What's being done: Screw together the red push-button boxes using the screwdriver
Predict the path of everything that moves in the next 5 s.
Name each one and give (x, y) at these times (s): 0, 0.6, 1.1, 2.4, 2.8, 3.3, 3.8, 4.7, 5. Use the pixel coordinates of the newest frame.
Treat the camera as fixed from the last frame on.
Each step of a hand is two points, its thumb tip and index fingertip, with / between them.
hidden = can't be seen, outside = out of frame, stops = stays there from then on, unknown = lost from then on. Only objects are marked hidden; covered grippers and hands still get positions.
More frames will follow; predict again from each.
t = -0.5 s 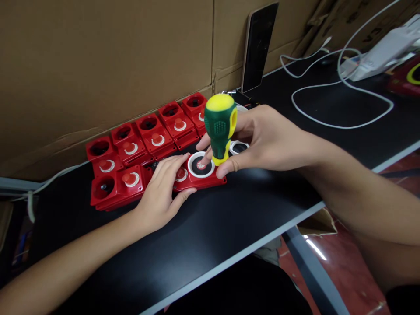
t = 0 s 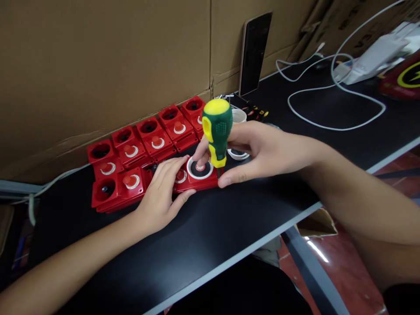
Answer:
green and yellow screwdriver: (217, 135) (231, 123) (218, 129) hidden (221, 122) (223, 133) (224, 139) (221, 136) (226, 135)
right hand: (216, 191)/(200, 170) (201, 172)/(201, 151) (205, 167)/(192, 149) unknown

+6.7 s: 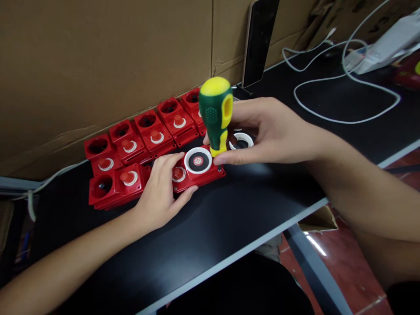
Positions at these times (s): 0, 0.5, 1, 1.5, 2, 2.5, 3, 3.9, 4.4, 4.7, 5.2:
green and yellow screwdriver: (217, 119) (224, 127) (240, 127) (224, 121) (236, 122) (227, 118) (232, 119) (241, 129) (228, 119) (241, 121) (220, 125)
right hand: (210, 170)/(218, 152) (228, 170)/(220, 151) (219, 181)/(216, 155) (222, 168)/(217, 155) (220, 177)/(216, 150) (223, 168)/(204, 150) (216, 179)/(215, 153) (221, 183)/(213, 159) (224, 168)/(207, 156) (218, 180)/(214, 156) (220, 168)/(219, 161)

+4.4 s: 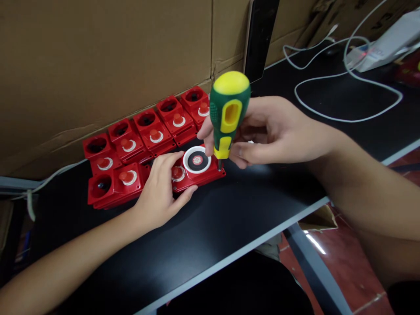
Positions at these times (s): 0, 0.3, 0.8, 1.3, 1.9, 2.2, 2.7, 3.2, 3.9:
green and yellow screwdriver: (227, 117) (240, 120) (220, 124) (211, 132) (211, 116) (247, 70) (219, 159) (216, 159) (225, 132)
right hand: (224, 167)/(206, 155) (218, 179)/(213, 155) (220, 168)/(219, 160) (217, 173)/(214, 148) (215, 162)/(211, 146) (239, 135)/(234, 130) (224, 170)/(239, 167) (225, 173)/(234, 166) (221, 150)/(238, 147)

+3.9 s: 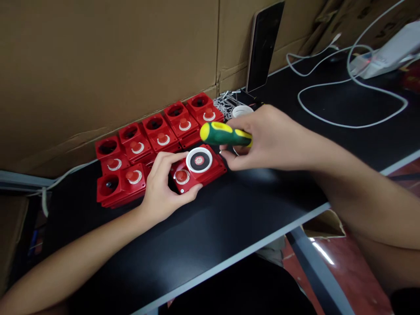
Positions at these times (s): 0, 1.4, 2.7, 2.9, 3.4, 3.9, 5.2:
green and yellow screwdriver: (230, 136) (252, 115) (237, 120) (247, 100) (249, 98) (250, 94) (246, 106)
red push-button box with white-ringed black disc: (198, 170) (197, 168) (202, 175) (202, 177) (202, 175) (204, 176) (205, 177)
left hand: (199, 182)/(190, 156) (182, 187)/(185, 151) (200, 190)/(191, 159) (201, 191)/(193, 165) (203, 191)/(193, 159) (201, 192)/(196, 172) (201, 192)/(196, 176)
right hand: (225, 153)/(241, 150) (237, 134)/(250, 145) (212, 142)/(219, 145) (213, 124)/(231, 130) (212, 116)/(234, 127) (223, 97)/(233, 123) (210, 156)/(218, 129)

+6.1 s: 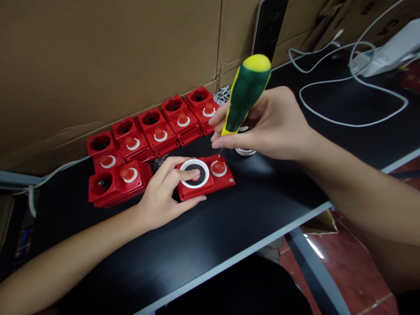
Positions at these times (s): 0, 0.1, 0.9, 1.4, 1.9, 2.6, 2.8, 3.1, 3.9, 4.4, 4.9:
green and yellow screwdriver: (243, 100) (249, 97) (241, 98) (241, 106) (237, 109) (228, 108) (223, 109) (239, 102) (225, 110) (251, 101) (242, 106)
left hand: (203, 196)/(197, 175) (203, 196)/(198, 175) (202, 195)/(198, 174) (202, 199)/(196, 176) (204, 203)/(200, 184) (204, 197)/(198, 177) stops
right hand: (208, 153)/(213, 131) (209, 152)/(211, 131) (208, 139)/(252, 138) (213, 152)/(248, 147) (215, 173)/(230, 135) (216, 163)/(229, 137) (221, 155)/(209, 133) (214, 160)/(218, 143) (219, 157)/(203, 132) (216, 161)/(218, 130) (221, 160)/(218, 137)

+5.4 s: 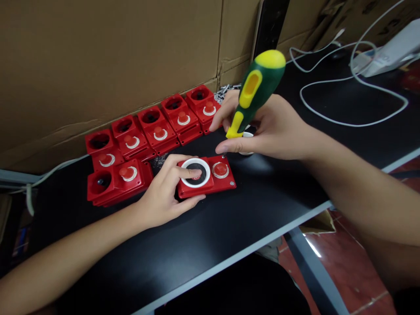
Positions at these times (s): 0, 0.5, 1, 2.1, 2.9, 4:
green and yellow screwdriver: (253, 97) (230, 105) (230, 103) (234, 106) (241, 108) (232, 102)
right hand: (213, 160)/(214, 136) (217, 159)/(210, 131) (214, 153)/(222, 132) (217, 165)/(224, 134) (226, 161)/(221, 141) (223, 156)/(224, 133)

